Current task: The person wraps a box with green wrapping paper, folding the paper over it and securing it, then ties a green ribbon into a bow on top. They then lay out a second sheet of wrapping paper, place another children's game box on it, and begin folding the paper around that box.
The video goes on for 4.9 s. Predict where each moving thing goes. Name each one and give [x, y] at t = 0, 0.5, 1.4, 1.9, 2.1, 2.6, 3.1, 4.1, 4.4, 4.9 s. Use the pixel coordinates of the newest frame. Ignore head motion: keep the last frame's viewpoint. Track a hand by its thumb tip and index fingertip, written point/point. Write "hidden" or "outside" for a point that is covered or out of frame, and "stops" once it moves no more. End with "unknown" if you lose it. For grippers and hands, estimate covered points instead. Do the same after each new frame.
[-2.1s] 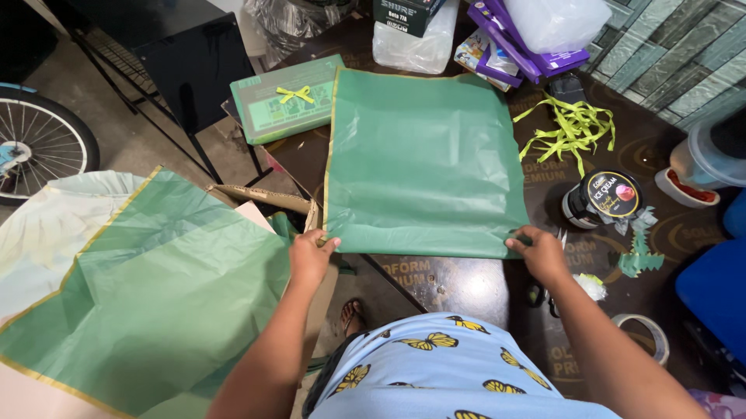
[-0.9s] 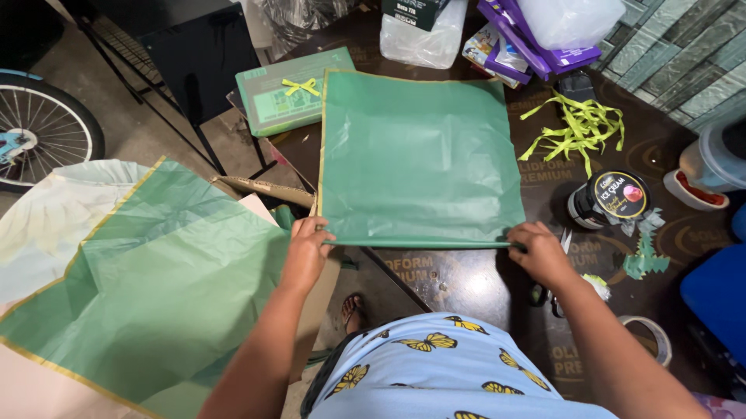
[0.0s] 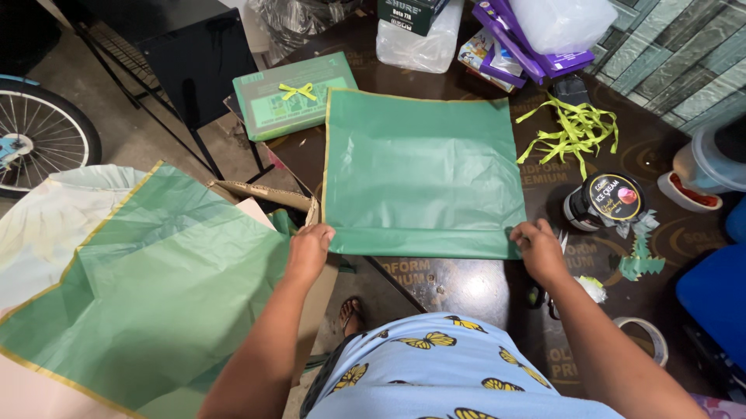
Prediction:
green wrapping paper sheet with gold border: [422, 176] [422, 175] [423, 182] [422, 182] [420, 181] [419, 198] [419, 197] [426, 206] [426, 205] [422, 216]
left hand: [332, 232]/[331, 229] [329, 247]/[331, 235] [328, 232]/[331, 226] [330, 253]/[328, 233] [323, 243]/[323, 232] [324, 238]/[318, 218] [335, 262]/[326, 228] [338, 261]/[327, 227] [328, 243]/[325, 231] [326, 236]/[319, 218]
right hand: [518, 241]/[515, 235] [520, 262]/[515, 242] [516, 242]/[518, 232] [515, 259]/[514, 240] [518, 245]/[520, 239] [512, 239]/[522, 229] [514, 258]/[513, 233] [511, 255]/[518, 231] [519, 247]/[519, 232] [518, 237]/[531, 223]

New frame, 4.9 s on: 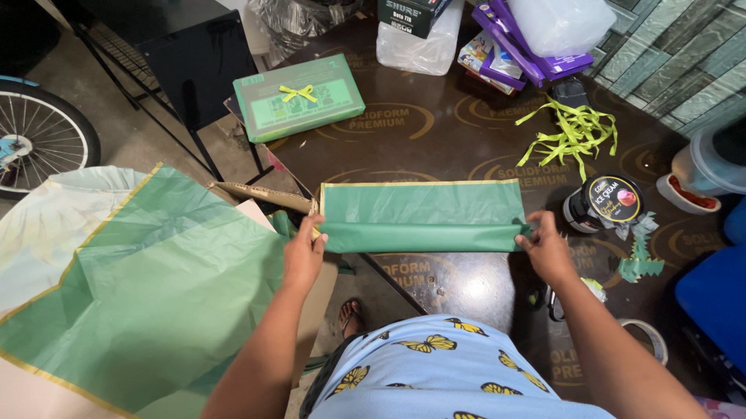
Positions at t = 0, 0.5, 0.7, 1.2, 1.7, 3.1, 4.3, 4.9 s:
green wrapping paper sheet with gold border: [422, 219] [423, 223] [423, 222] [423, 230] [424, 230] [427, 227] [416, 187] [405, 173]
left hand: [326, 238]/[319, 220] [331, 259]/[324, 230] [325, 250]/[324, 232] [322, 239]/[310, 220] [329, 241]/[326, 226] unknown
right hand: [517, 239]/[530, 225] [520, 260]/[520, 232] [521, 246]/[523, 238] [520, 238]/[534, 222] [513, 256]/[518, 230] [460, 236]/[460, 210] [463, 216]/[472, 218] [432, 217]/[439, 196]

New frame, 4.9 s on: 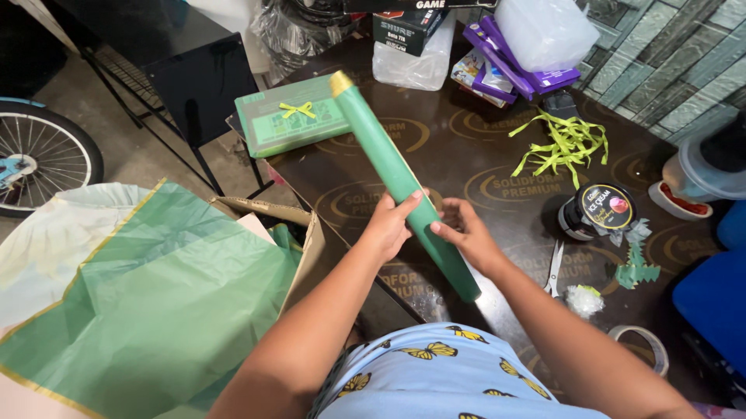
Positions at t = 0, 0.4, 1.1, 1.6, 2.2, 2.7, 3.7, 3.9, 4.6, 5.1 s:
green wrapping paper sheet with gold border: [403, 186] [416, 197] [417, 206] [421, 213] [427, 200] [424, 191] [412, 181] [414, 182] [412, 176] [411, 196]
left hand: [418, 195]/[415, 187] [423, 200]/[406, 172] [415, 209]/[393, 180] [416, 205]/[416, 192] [410, 194]/[405, 177] [362, 187]/[326, 166] [351, 154]/[351, 122] [377, 202]/[382, 187] [350, 234]/[336, 222] [333, 214]/[302, 191]
right hand: [430, 229]/[437, 208] [423, 234]/[428, 222] [465, 200]/[438, 201] [445, 215]/[427, 212] [465, 206]/[467, 202] [475, 188]/[484, 184] [437, 244]/[451, 211] [430, 236]/[448, 206] [439, 251]/[440, 242] [431, 248]/[428, 222]

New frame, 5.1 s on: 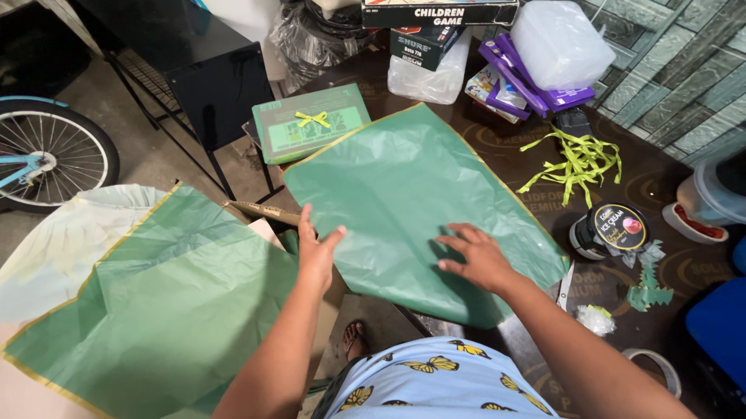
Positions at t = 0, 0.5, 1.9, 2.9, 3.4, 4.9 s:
green wrapping paper sheet with gold border: [420, 212] [437, 201] [443, 217] [435, 218] stops
Children Game box: [439, 13] [439, 13] [439, 13] outside outside [447, 204]
left hand: [342, 228]/[312, 204] [359, 211]/[342, 165] [378, 247]/[379, 232] [367, 9]/outside outside/[359, 3] [382, 233]/[362, 218]
right hand: [439, 266]/[436, 239] [439, 273]/[445, 239] [447, 267]/[451, 235] [452, 22]/[476, 25] outside/[470, 6] [510, 248]/[525, 234]

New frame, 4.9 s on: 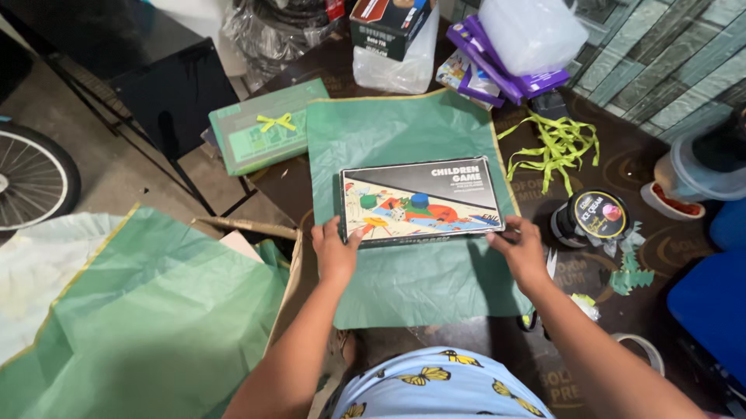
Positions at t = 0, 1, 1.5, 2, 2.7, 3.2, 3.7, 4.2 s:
green wrapping paper sheet with gold border: [416, 209] [414, 198] [413, 207] [414, 197] [414, 193] [412, 202] [410, 209] [411, 211]
Children Game box: [420, 201] [421, 217] [421, 217] [421, 217] [421, 217] [414, 225] [408, 235] [412, 236]
left hand: [359, 233]/[337, 219] [370, 322]/[372, 277] [328, 288]/[350, 265] [326, 246]/[330, 231] [331, 234]/[325, 220] [326, 240]/[319, 224] [323, 245]/[312, 235] [323, 236]/[307, 217]
right hand: [488, 237]/[502, 221] [475, 280]/[478, 276] [507, 303]/[494, 283] [513, 298]/[507, 279] [511, 238]/[506, 230] [511, 243]/[506, 237] [501, 249]/[501, 243] [502, 241]/[502, 229]

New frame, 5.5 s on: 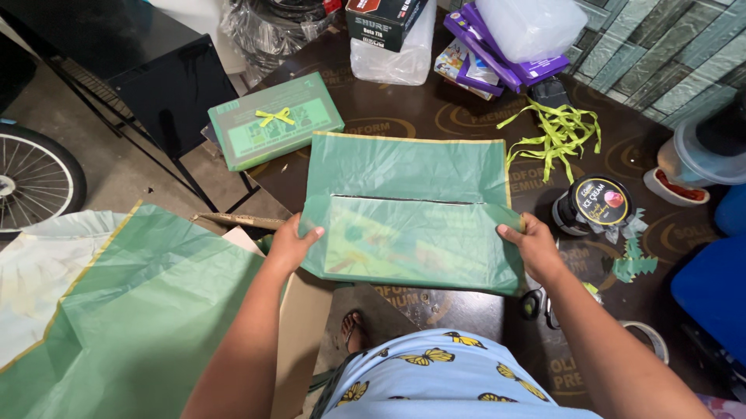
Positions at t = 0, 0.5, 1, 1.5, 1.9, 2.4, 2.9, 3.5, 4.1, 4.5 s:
green wrapping paper sheet with gold border: [409, 214] [407, 215] [407, 216] [410, 219] [410, 223] [408, 223] [410, 228] [413, 237] [412, 241] [409, 242]
left hand: [321, 230]/[315, 215] [321, 226]/[311, 210] [318, 227]/[311, 216] [320, 218]/[310, 206] [323, 215]/[308, 202] [370, 233]/[365, 208] [335, 240]/[308, 217] [325, 268]/[315, 247] [322, 278]/[317, 257] [323, 282]/[325, 275]
right hand: [499, 228]/[505, 227] [498, 225]/[501, 224] [496, 220]/[497, 218] [497, 217]/[499, 217] [496, 216]/[501, 218] [494, 217]/[499, 217] [504, 240]/[507, 237] [504, 253]/[500, 240] [504, 251]/[502, 241] [498, 244]/[499, 235]

